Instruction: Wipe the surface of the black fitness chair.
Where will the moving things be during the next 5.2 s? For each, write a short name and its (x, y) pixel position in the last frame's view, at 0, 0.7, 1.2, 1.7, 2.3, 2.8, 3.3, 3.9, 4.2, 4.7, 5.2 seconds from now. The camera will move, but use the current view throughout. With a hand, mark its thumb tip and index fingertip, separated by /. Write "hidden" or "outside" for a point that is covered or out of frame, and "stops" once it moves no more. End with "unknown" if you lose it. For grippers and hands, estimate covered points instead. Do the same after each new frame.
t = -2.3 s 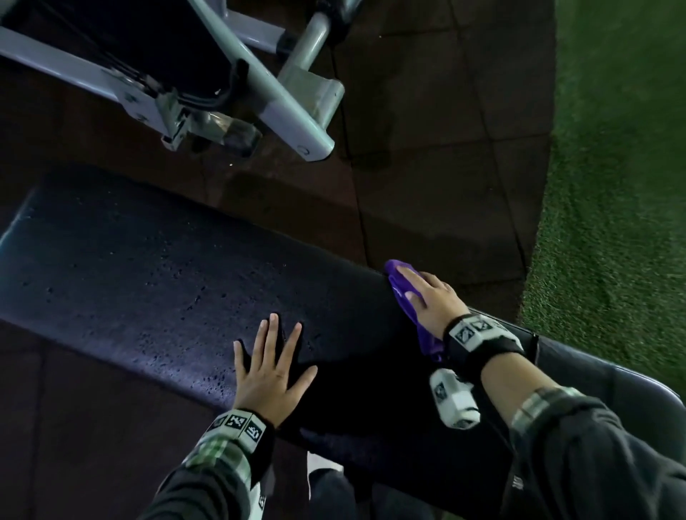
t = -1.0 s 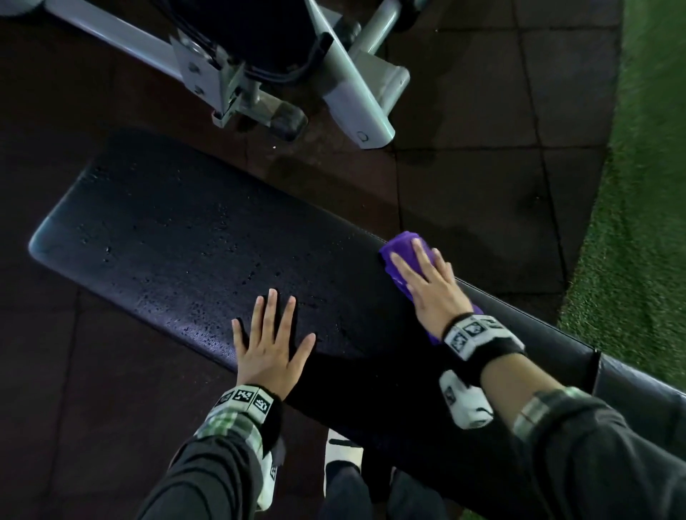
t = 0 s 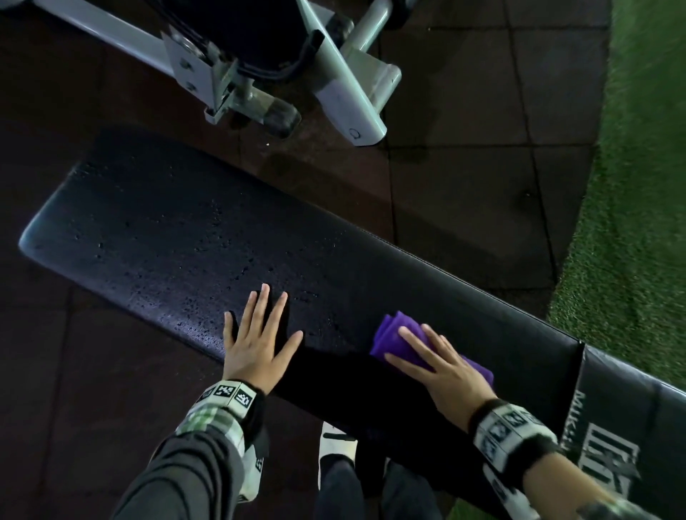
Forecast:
purple cleaning cloth: (421, 350) (391, 421) (353, 370) (386, 350) (412, 452) (324, 410) (322, 410) (382, 379) (302, 329) (337, 342) (335, 418)
left hand: (298, 332)/(282, 292) (281, 337)/(270, 298) (282, 337)/(271, 298) (284, 335)/(271, 298) (283, 335)/(273, 298) (262, 346)/(257, 304) (260, 346)/(257, 306) (227, 318)/(224, 280) stops
right hand: (422, 392)/(386, 355) (404, 461)/(350, 437) (348, 417)/(309, 380) (374, 377)/(351, 341) (405, 482)/(368, 455) (308, 429)/(280, 405) (306, 427)/(277, 405) (364, 391)/(366, 352) (289, 364)/(269, 318) (326, 364)/(310, 318) (331, 445)/(290, 410)

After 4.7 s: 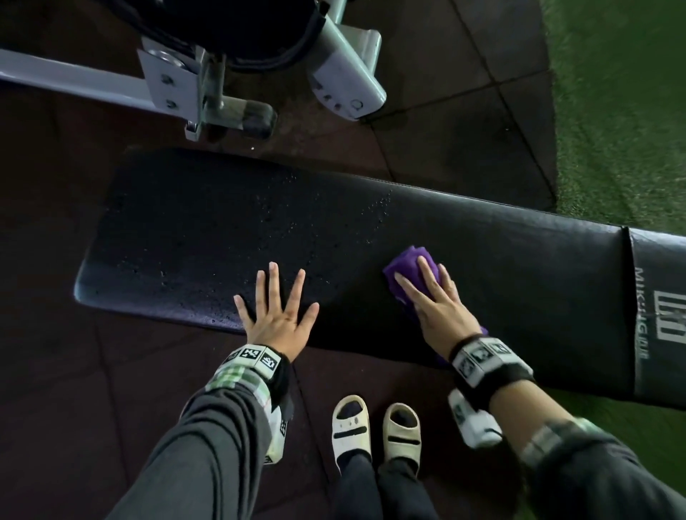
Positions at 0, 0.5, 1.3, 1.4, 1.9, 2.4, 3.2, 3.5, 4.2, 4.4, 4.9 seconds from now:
purple cleaning cloth: (426, 289) (444, 359) (412, 354) (383, 342) (364, 337) (411, 299) (358, 315) (331, 254) (359, 250) (414, 252) (381, 240)
left hand: (317, 304)/(301, 270) (317, 305)/(300, 270) (310, 302)/(299, 269) (308, 303)/(298, 269) (281, 286)/(272, 256) (280, 287)/(272, 256) (280, 288)/(271, 255) (282, 287)/(273, 256) (287, 267)/(269, 236) stops
right hand: (418, 314)/(393, 275) (447, 384)/(400, 366) (410, 385)/(366, 365) (385, 374)/(340, 351) (375, 372)/(325, 350) (419, 337)/(376, 291) (370, 347)/(325, 321) (342, 274)/(298, 247) (364, 272)/(327, 244) (420, 280)/(382, 244) (388, 263)/(353, 232)

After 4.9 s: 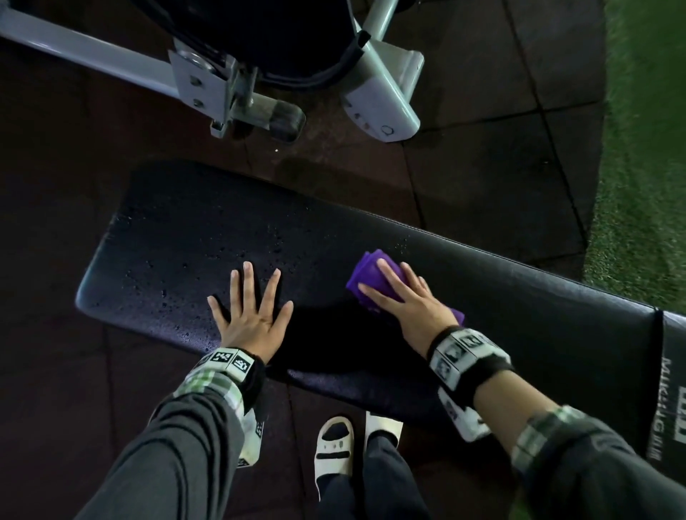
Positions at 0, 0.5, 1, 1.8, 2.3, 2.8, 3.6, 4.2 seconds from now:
purple cleaning cloth: (390, 291) (350, 286) (415, 303) (360, 281) (447, 264) (391, 245) (414, 251) (299, 220)
left hand: (291, 303)/(275, 269) (290, 303)/(276, 268) (290, 300)/(274, 266) (289, 304)/(274, 267) (288, 266)/(266, 233) (284, 265)/(266, 233) (282, 268)/(265, 232) (222, 269)/(194, 238)
right hand: (393, 314)/(362, 280) (346, 310)/(314, 283) (420, 333)/(380, 301) (355, 302)/(327, 277) (440, 239)/(434, 218) (379, 218)/(374, 206) (405, 235)/(402, 213) (300, 228)/(276, 197)

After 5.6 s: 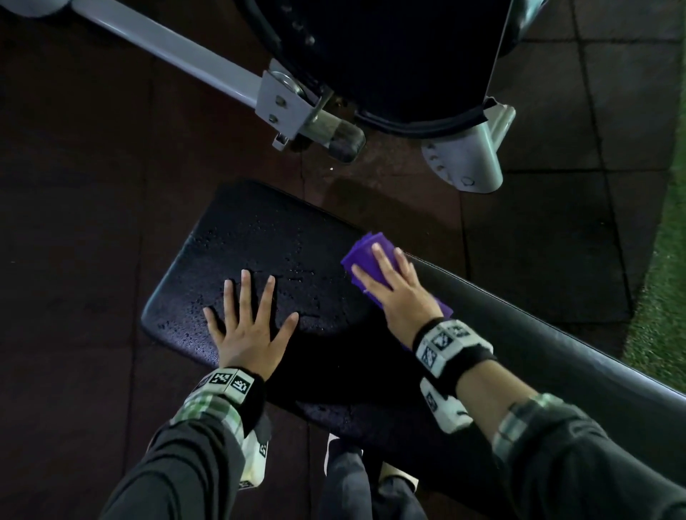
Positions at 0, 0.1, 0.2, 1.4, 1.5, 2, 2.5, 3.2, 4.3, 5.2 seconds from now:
purple cleaning cloth: (385, 277) (383, 312) (412, 336) (359, 298) (347, 329) (354, 309) (386, 322) (360, 338) (356, 416) (304, 407)
left hand: (296, 314)/(270, 274) (296, 315)/(271, 274) (295, 315)/(270, 275) (244, 341)/(222, 304) (244, 340)/(222, 304) (245, 340)/(224, 303) (243, 341)/(223, 303) (242, 342)/(222, 304) (241, 340)/(221, 304) (190, 336)/(192, 298)
right hand: (387, 302)/(355, 263) (387, 342)/(353, 311) (418, 370)/(378, 341) (364, 324)/(324, 284) (353, 360)/(316, 333) (360, 337)/(319, 300) (386, 349)/(357, 319) (353, 370)/(333, 337) (343, 446)/(310, 430) (282, 419)/(244, 400)

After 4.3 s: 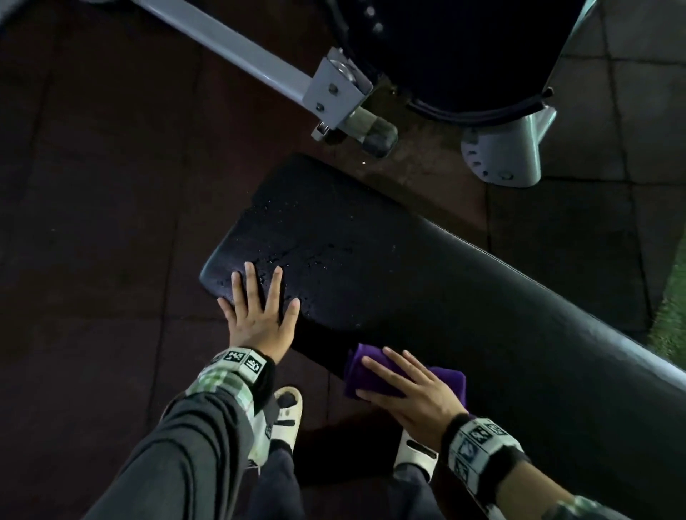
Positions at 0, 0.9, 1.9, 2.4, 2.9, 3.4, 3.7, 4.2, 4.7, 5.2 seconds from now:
purple cleaning cloth: (400, 381) (348, 370) (378, 374) (380, 322) (319, 345) (296, 301) (364, 324) (330, 342) (341, 316) (384, 236)
left hand: (297, 299)/(277, 266) (245, 294)/(250, 259) (246, 293)/(250, 258) (249, 278)/(238, 238) (242, 276)/(238, 238) (241, 277)/(238, 238) (242, 276)/(238, 238) (245, 273)/(239, 233) (258, 249)/(252, 215) (260, 250)/(251, 215)
right hand: (386, 408)/(355, 390) (325, 382)/(291, 359) (363, 388)/(336, 355) (367, 335)/(369, 298) (327, 387)/(281, 348) (295, 333)/(267, 300) (370, 357)/(334, 311) (339, 389)/(287, 346) (319, 335)/(307, 309) (383, 259)/(354, 219)

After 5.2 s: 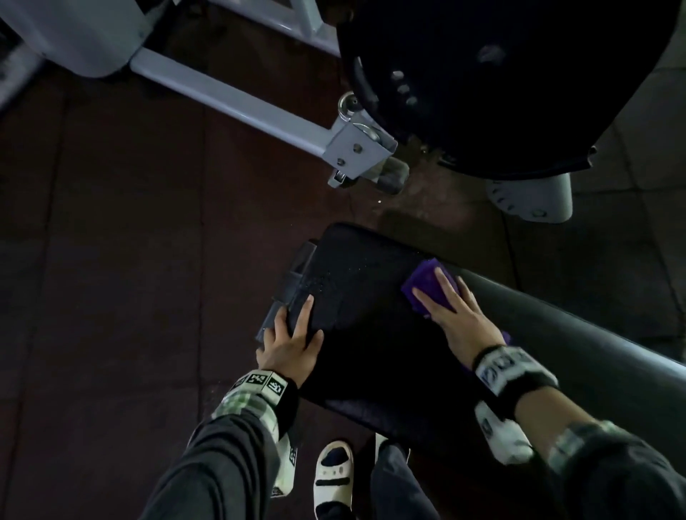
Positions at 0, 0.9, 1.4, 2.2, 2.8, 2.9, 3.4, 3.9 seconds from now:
purple cleaning cloth: (444, 301) (397, 346) (447, 343) (413, 313) (480, 299) (438, 281) (480, 297) (396, 260)
right hand: (443, 322)/(412, 289) (400, 389)/(359, 340) (430, 376)/(414, 336) (408, 349)/(380, 307) (466, 274)/(458, 255) (427, 253)/(420, 237) (468, 271)/(461, 257) (393, 264)/(379, 240)

